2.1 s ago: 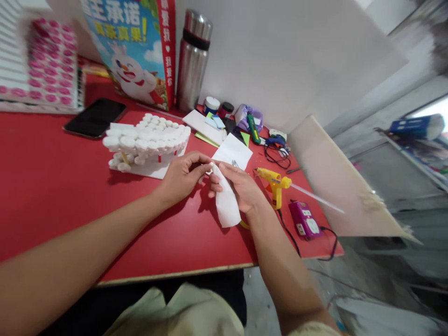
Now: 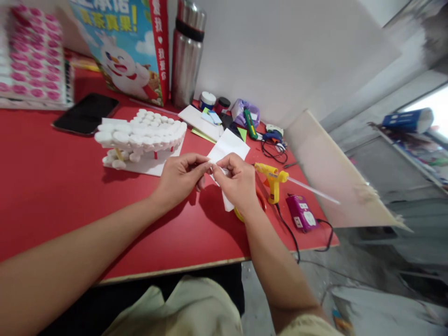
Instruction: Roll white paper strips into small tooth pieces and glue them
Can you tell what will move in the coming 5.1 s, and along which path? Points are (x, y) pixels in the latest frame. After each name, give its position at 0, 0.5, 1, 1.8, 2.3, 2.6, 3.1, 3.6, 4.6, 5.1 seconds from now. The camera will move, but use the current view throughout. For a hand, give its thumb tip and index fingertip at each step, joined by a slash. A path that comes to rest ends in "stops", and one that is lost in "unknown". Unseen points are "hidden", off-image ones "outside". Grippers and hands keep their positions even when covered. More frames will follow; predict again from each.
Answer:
white paper strip: (222, 185) (223, 188) (224, 189) (218, 175) (219, 179) (219, 178) (227, 180) (228, 188) (218, 175) (225, 187)
left hand: (214, 164)/(213, 167) (210, 159)/(212, 162) (210, 159)/(211, 162) (208, 165)/(217, 163) (215, 165)/(215, 168) (214, 166)/(217, 170) (207, 158)/(210, 159) (210, 162)/(212, 165) (208, 157)/(206, 159) (210, 162)/(210, 164)
right hand: (212, 165)/(216, 172) (225, 148)/(212, 161) (212, 158)/(208, 165) (212, 160)/(210, 169) (213, 165)/(210, 169) (212, 164)/(213, 174) (224, 158)/(203, 165) (215, 159)/(211, 166) (215, 152)/(211, 173) (212, 161)/(209, 165)

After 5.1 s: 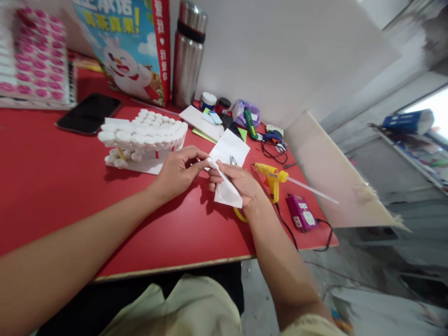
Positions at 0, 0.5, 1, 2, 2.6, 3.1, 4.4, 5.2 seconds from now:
white paper strip: (225, 187) (219, 181) (219, 181) (220, 183) (221, 183) (220, 184) (215, 166) (216, 168)

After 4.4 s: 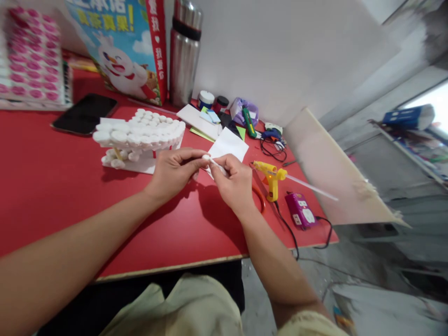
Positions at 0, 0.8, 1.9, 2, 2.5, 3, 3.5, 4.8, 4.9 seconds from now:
white paper strip: (213, 164) (214, 166) (212, 166) (211, 166) (218, 170) (218, 173) (215, 163) (215, 173) (214, 172)
right hand: (210, 163)/(210, 168) (206, 164)/(208, 169) (207, 160)/(210, 164) (208, 161)/(210, 165) (223, 145)/(205, 157) (210, 159)/(205, 163) (209, 159)/(209, 166) (210, 163)/(208, 166) (211, 162)/(210, 163)

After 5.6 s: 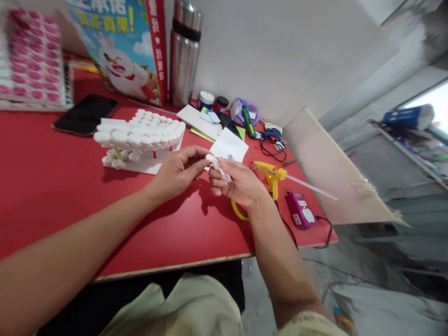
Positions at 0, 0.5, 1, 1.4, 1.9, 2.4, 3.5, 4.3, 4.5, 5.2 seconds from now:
white paper strip: (218, 166) (214, 162) (211, 165) (212, 168) (209, 165) (220, 166) (213, 165) (211, 169) (210, 169) (215, 168)
left hand: (212, 162)/(212, 160) (213, 160)/(211, 159) (211, 160)/(216, 163) (210, 165)/(216, 164) (211, 163)/(214, 162) (212, 162)/(214, 161) (214, 164)/(211, 161) (212, 171)/(209, 167) (212, 171)/(208, 169) (212, 167)/(210, 163)
right hand: (214, 159)/(210, 164) (212, 163)/(209, 173) (214, 160)/(208, 167) (213, 164)/(207, 170) (210, 163)/(205, 172) (220, 157)/(207, 163) (213, 165)/(213, 171) (210, 170)/(210, 175) (211, 171)/(209, 174) (216, 155)/(210, 162)

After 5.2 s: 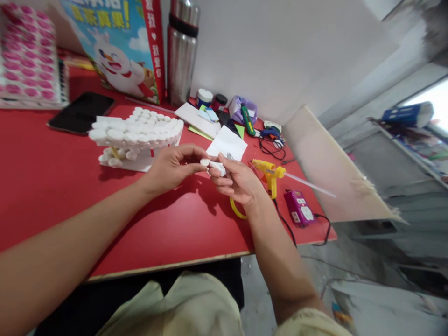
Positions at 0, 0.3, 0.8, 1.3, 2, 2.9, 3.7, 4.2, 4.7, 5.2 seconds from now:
right hand: (214, 153)/(208, 160) (211, 160)/(206, 160) (211, 155)/(205, 161) (210, 158)/(210, 169) (207, 162)/(208, 167) (210, 167)/(205, 167) (213, 158)/(215, 168) (217, 157)/(216, 152) (209, 161)/(215, 169) (223, 167)/(210, 163)

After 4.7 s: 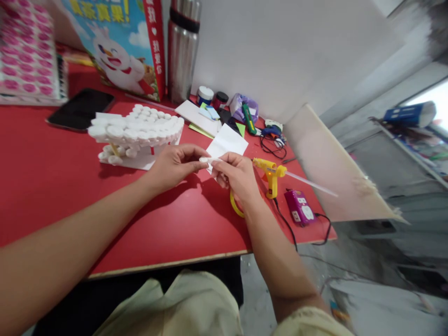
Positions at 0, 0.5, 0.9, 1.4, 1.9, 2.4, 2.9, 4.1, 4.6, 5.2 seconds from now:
left hand: (214, 164)/(210, 162) (213, 161)/(207, 158) (212, 165)/(209, 162) (212, 168)/(209, 164) (211, 166)/(207, 165) (211, 166)/(208, 164) (212, 168)/(208, 166) (213, 168)/(208, 162) (213, 173)/(205, 169) (210, 169)/(209, 159)
right hand: (210, 159)/(216, 168) (224, 165)/(210, 161) (213, 163)/(210, 166) (209, 162)/(214, 157) (215, 166)/(207, 169) (211, 164)/(209, 165) (206, 164)/(215, 164) (209, 167)/(208, 169) (208, 169)/(207, 170) (210, 166)/(207, 167)

